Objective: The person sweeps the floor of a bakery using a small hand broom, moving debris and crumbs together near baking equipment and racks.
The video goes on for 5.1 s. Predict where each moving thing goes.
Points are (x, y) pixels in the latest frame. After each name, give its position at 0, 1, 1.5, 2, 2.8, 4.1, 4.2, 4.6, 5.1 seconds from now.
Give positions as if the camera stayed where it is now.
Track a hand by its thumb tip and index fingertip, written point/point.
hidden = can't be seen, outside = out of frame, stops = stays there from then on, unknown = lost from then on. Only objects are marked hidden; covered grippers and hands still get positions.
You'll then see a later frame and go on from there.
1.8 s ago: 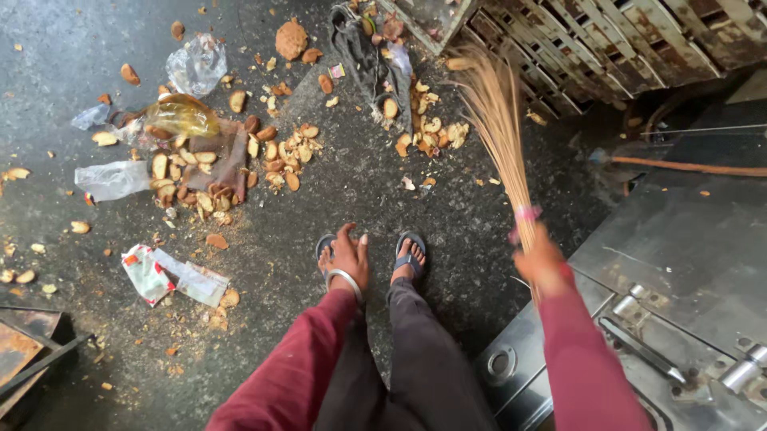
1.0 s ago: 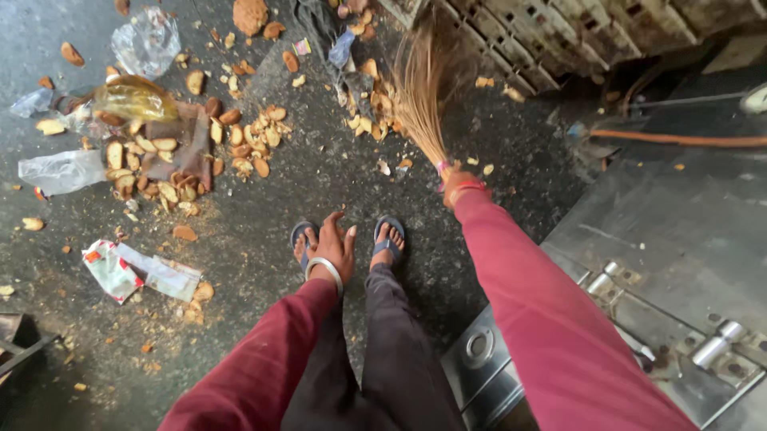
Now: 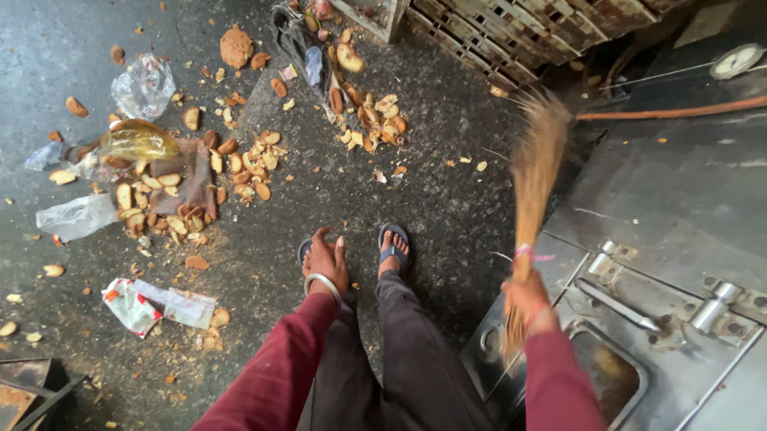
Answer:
straw hand broom: (529, 221) (422, 224) (343, 198) (352, 284) (395, 352) (401, 393) (365, 413) (310, 270) (479, 229)
left hand: (340, 242)/(325, 230) (339, 254)/(326, 240) (262, 273)/(251, 259) (263, 284)/(254, 271) (252, 374)/(247, 357) (186, 369)/(177, 354) (197, 355)/(192, 342) (258, 308)/(253, 297) (233, 247)/(226, 236)
right hand: (497, 290)/(507, 266) (406, 288)/(409, 269) (361, 274)/(364, 248) (349, 352)/(355, 343) (366, 387)/(379, 365) (355, 409)/(360, 417) (336, 397)/(349, 404) (300, 362)/(306, 338) (440, 244)/(441, 247)

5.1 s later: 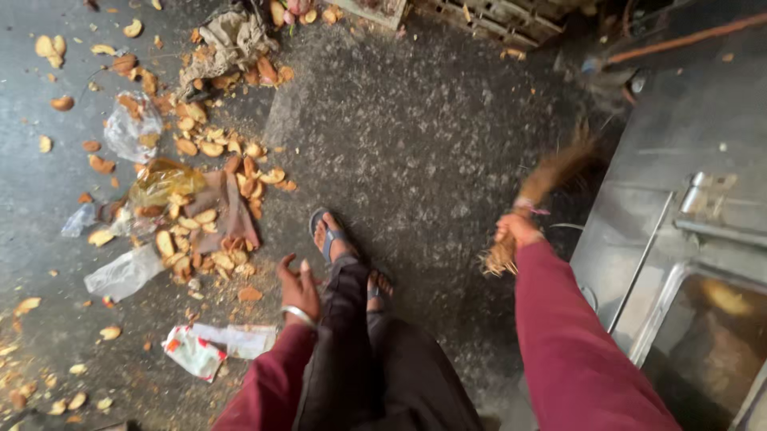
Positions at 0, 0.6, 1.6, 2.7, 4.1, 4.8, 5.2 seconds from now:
straw hand broom: (537, 189) (471, 167) (364, 97) (148, 110) (299, 124) (117, 30) outside
grey rag: (228, 50) (228, 50) (228, 50) (137, 28) hidden hidden hidden
left hand: (305, 261)/(293, 252) (258, 208)/(246, 203) (285, 200)/(270, 202) (269, 291)/(261, 295) (245, 287)/(237, 292) (238, 173)/(235, 188) (188, 160)/(181, 173)
right hand: (498, 214)/(500, 216) (467, 249)/(468, 232) (365, 128)/(379, 132) (194, 149)/(198, 150) (275, 121)/(283, 124) (131, 84)/(132, 81) outside

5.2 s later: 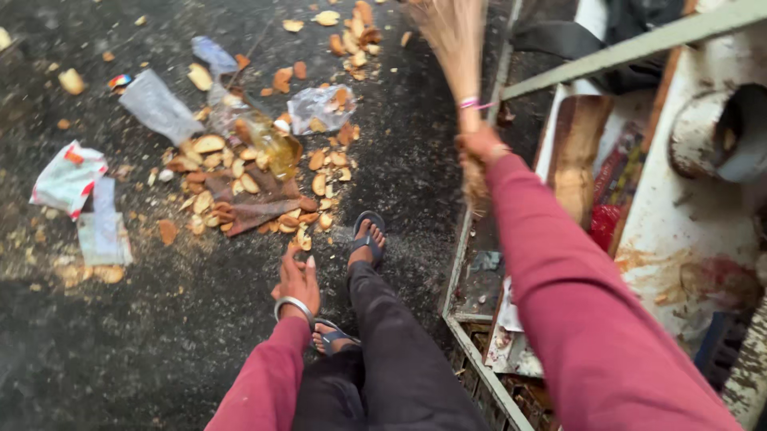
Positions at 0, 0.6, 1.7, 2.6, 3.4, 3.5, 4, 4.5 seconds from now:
straw hand broom: (464, 84) (216, 362) (347, 209) (400, 93) (432, 130) (443, 94) (370, 252) (398, 193)
crumpled clear plastic bag: (321, 109) (321, 109) (321, 109) (321, 109) (410, 47) (448, 7) outside outside
left hand: (311, 261)/(298, 248) (274, 365)/(281, 359) (302, 411)/(288, 410) (351, 333)/(335, 330) (330, 341)/(312, 337) (337, 337)/(319, 334) (338, 335)/(319, 330) (328, 329)/(307, 325)
right hand: (459, 141)/(465, 132) (286, 401)/(307, 403) (392, 256)/(389, 230) (418, 140)/(422, 111) (451, 164)/(457, 155) (453, 151)/(463, 133) (418, 278)/(414, 276) (447, 266)/(446, 241)

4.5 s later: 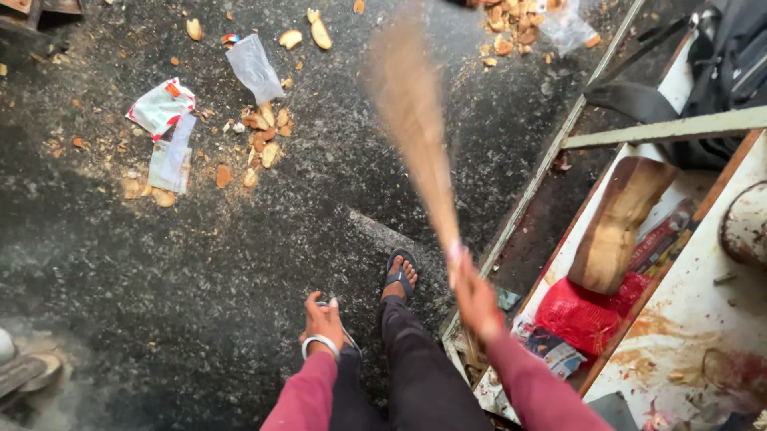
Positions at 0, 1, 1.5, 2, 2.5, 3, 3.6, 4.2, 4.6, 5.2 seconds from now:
straw hand broom: (436, 198) (419, 238) (535, 137) (346, 369) (395, 229) (96, 388) (284, 221) (126, 371) (280, 212) (155, 344)
printed paper packet: (169, 168) (169, 168) (169, 168) (169, 168) (169, 168) (169, 168) (169, 168) (169, 168) (192, 146) (290, 85)
left hand: (334, 302)/(316, 293) (341, 304)/(323, 294) (297, 327)/(283, 315) (181, 360)/(167, 345) (201, 384)/(209, 381) (159, 405)/(159, 403) (278, 279)/(275, 267) (183, 365)/(167, 373) (290, 260)/(279, 251) (185, 397)/(171, 396)
right hand: (462, 278)/(467, 255) (456, 318)/(461, 293) (519, 167)/(526, 161) outside/(392, 413) (358, 269)/(389, 254) (187, 419)/(197, 382) (255, 367)/(260, 350) (259, 337)/(262, 321) (251, 316)/(257, 304) (268, 336)/(272, 326)

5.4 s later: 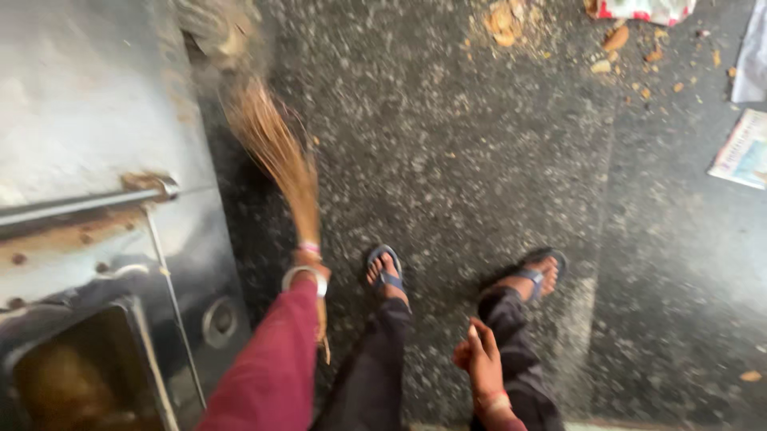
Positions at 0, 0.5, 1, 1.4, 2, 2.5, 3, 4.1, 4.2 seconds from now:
straw hand broom: (302, 210) (571, 306) (400, 92) (610, 179) (511, 17) (498, 35) (633, 49) (633, 136) (476, 98)
white and red wrapper: (641, 10) (641, 10) (641, 10) outside outside stops
left hand: (335, 261)/(321, 249) (497, 302)/(498, 278) (424, 195)/(397, 166) (545, 232)/(542, 204) (451, 126)/(442, 91) (483, 106)/(479, 81) (559, 124)/(550, 94) (551, 202)/(551, 176) (468, 179)/(454, 155)
right hand: (473, 328)/(469, 318) (486, 328)/(486, 321) (549, 323)/(544, 313) (558, 300)/(546, 289) (551, 277)/(539, 271) (553, 236)/(532, 230) (554, 259)/(535, 251) (569, 302)/(553, 292) (555, 300)/(539, 289)

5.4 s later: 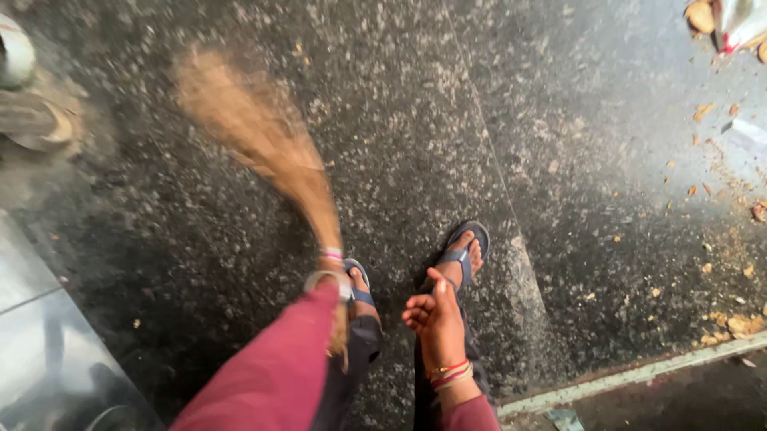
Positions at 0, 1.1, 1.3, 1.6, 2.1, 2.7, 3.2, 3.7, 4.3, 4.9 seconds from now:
straw hand broom: (312, 204) outside outside outside outside hidden hidden hidden outside outside
left hand: (326, 242)/(311, 233) outside/(13, 430) outside outside outside unknown
right hand: (446, 283)/(429, 272) (539, 388)/(531, 324) (508, 315)/(492, 272) (107, 204)/(157, 182) outside unknown

